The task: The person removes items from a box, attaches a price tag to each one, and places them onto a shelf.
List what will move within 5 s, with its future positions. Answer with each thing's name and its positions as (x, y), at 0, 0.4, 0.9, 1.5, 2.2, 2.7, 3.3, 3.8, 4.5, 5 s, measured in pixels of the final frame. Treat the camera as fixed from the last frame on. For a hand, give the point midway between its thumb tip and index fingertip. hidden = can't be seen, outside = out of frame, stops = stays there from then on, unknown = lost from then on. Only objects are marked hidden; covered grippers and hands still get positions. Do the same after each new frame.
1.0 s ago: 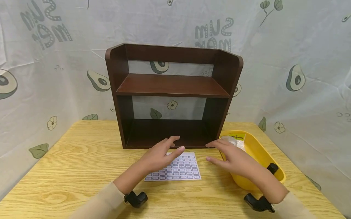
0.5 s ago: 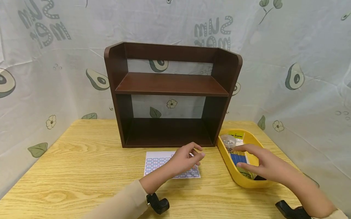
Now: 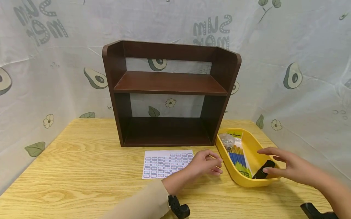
black perfume bottle: (264, 170) (264, 170) (264, 170) (263, 170) (262, 171) (261, 170) (260, 160) (249, 151) (229, 148) (213, 155)
left hand: (225, 160) (234, 162) (236, 163) (235, 163) (236, 163) (236, 163) (235, 163) (235, 163) (203, 156) (181, 154)
right hand: (263, 161) (266, 168) (266, 169) (264, 170) (265, 171) (265, 168) (263, 156) (252, 148) (233, 146) (216, 152)

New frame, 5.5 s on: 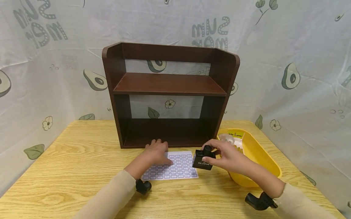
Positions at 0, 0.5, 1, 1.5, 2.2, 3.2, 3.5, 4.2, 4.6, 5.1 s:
black perfume bottle: (203, 159) (197, 162) (192, 164) (188, 166) (181, 166) stops
sheet of price tag stickers: (169, 165) (165, 167) (161, 167) (158, 163) (159, 146) (164, 142) (166, 141) stops
left hand: (173, 158) (167, 160) (165, 161) (161, 152) (157, 135) (161, 133) (163, 132) (173, 133) (175, 132) (176, 131)
right hand: (206, 157) (198, 159) (194, 161) (189, 163) (182, 163) (179, 163) (181, 148) (179, 132) stops

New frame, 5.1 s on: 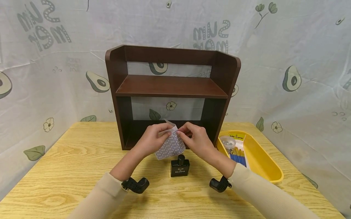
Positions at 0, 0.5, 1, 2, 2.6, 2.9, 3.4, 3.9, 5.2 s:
sheet of price tag stickers: (169, 142) (169, 143) (168, 143) (166, 146) (163, 146) (162, 145) (163, 147) (161, 148) (135, 178)
small price tag sticker: hidden hidden hidden hidden hidden (173, 134) (173, 136) (175, 137) (190, 151)
left hand: (177, 133) (177, 133) (177, 132) (175, 131) (174, 131) (174, 131) (174, 133) (172, 133) (138, 164)
right hand: (182, 133) (182, 133) (181, 133) (180, 135) (179, 137) (178, 137) (179, 139) (181, 139) (197, 155)

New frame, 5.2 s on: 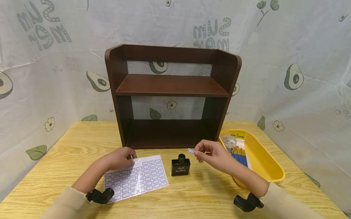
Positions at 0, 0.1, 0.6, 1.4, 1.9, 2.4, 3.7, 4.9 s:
small price tag sticker: (191, 151) (190, 152) (189, 159) (184, 169) (182, 170) stops
left hand: (138, 164) (139, 166) (140, 168) (170, 162) (182, 166) stops
right hand: (198, 154) (197, 156) (196, 160) (191, 170) (190, 172) (189, 173) (189, 172) (186, 165)

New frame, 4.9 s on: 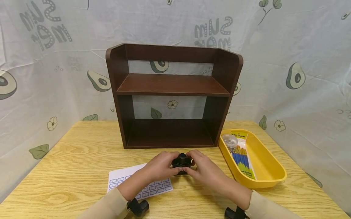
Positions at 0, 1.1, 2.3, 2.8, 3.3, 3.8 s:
black perfume bottle: (182, 165) (181, 165) (182, 153) (183, 118) (181, 94) (178, 81)
small price tag sticker: (181, 169) (183, 168) (183, 156) (185, 121) (182, 95) (180, 81)
left hand: (184, 167) (184, 167) (181, 152) (181, 116) (178, 89) (175, 75)
right hand: (187, 165) (188, 164) (192, 153) (194, 117) (192, 91) (189, 77)

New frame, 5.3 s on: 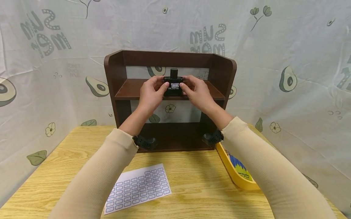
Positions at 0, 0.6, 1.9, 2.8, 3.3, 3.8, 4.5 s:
clear round container of pins: (227, 144) (227, 144) (227, 144) (227, 144) (228, 142) (230, 138) (209, 148)
left hand: (171, 80) (159, 87) (119, 102) stops
right hand: (184, 81) (191, 90) (235, 139) (228, 143) (229, 143) (233, 138) (212, 149)

